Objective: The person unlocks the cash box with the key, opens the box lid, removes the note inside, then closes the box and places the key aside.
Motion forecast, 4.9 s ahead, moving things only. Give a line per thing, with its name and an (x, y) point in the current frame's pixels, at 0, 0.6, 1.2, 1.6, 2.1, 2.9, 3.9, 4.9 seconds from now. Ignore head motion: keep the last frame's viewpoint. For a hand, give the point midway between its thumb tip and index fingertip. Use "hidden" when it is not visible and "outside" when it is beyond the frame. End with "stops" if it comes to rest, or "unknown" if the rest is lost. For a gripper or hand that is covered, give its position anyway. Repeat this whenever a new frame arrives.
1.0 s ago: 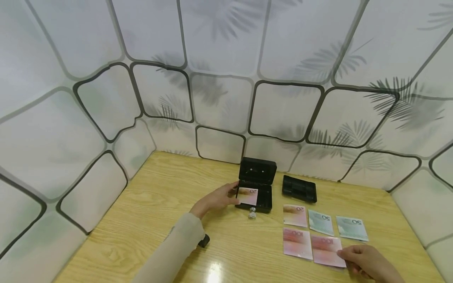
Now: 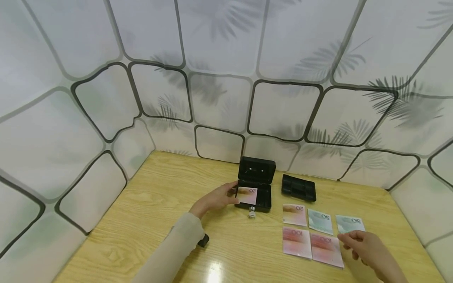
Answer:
orange-pink 20 banknote: (246, 196) (246, 196) (246, 196) (246, 196) (246, 195) (245, 193) (251, 184) (295, 191)
right hand: (337, 237) (288, 199) (263, 191) (258, 195) (254, 196) (251, 194) (258, 186) (302, 195)

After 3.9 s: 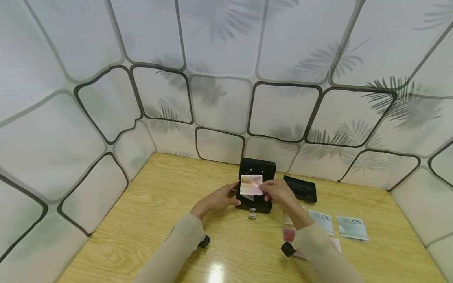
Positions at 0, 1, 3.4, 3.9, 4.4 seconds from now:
orange-pink 20 banknote: (251, 185) (295, 191) hidden hidden (359, 261)
right hand: (258, 187) (302, 196) unknown

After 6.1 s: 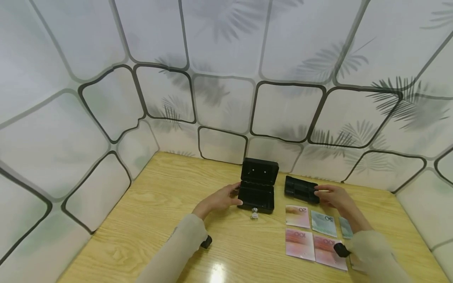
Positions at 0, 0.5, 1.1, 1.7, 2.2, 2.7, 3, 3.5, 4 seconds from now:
black plastic coin tray: (302, 189) (301, 190) (300, 191) (302, 188) (302, 188) (295, 189) (287, 190) (269, 192) (259, 194)
right hand: (314, 191) (309, 193) (308, 193) (311, 191) (311, 190) (304, 192) (295, 192) (279, 194) (271, 194)

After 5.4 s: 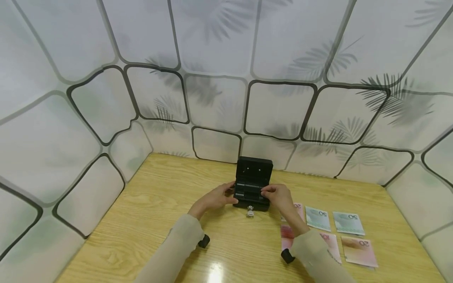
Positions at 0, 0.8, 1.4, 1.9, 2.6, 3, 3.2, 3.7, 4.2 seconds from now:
left hand: (237, 189) (239, 190) (238, 191) (234, 177) (237, 157) (239, 157) (239, 158) (239, 164) (240, 177)
right hand: (262, 192) (261, 194) (261, 193) (272, 178) (275, 163) (272, 160) (271, 161) (270, 167) (268, 179)

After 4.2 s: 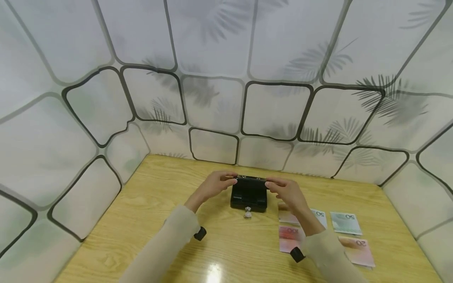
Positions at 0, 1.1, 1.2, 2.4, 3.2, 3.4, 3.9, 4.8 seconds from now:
left hand: (238, 177) (237, 194) stops
right hand: (266, 180) (263, 198) (263, 198) (265, 200) (247, 216) stops

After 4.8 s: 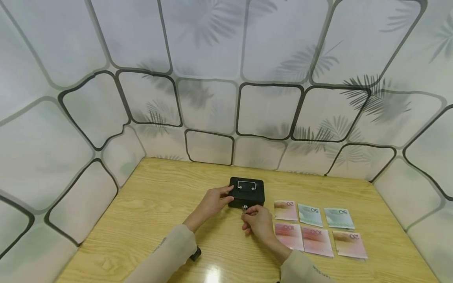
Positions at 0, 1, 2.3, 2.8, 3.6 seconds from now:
small silver key: (244, 211) (245, 209) (244, 212) (245, 221) (241, 239)
right hand: (243, 214) (243, 211) (243, 211) (243, 221) (243, 239)

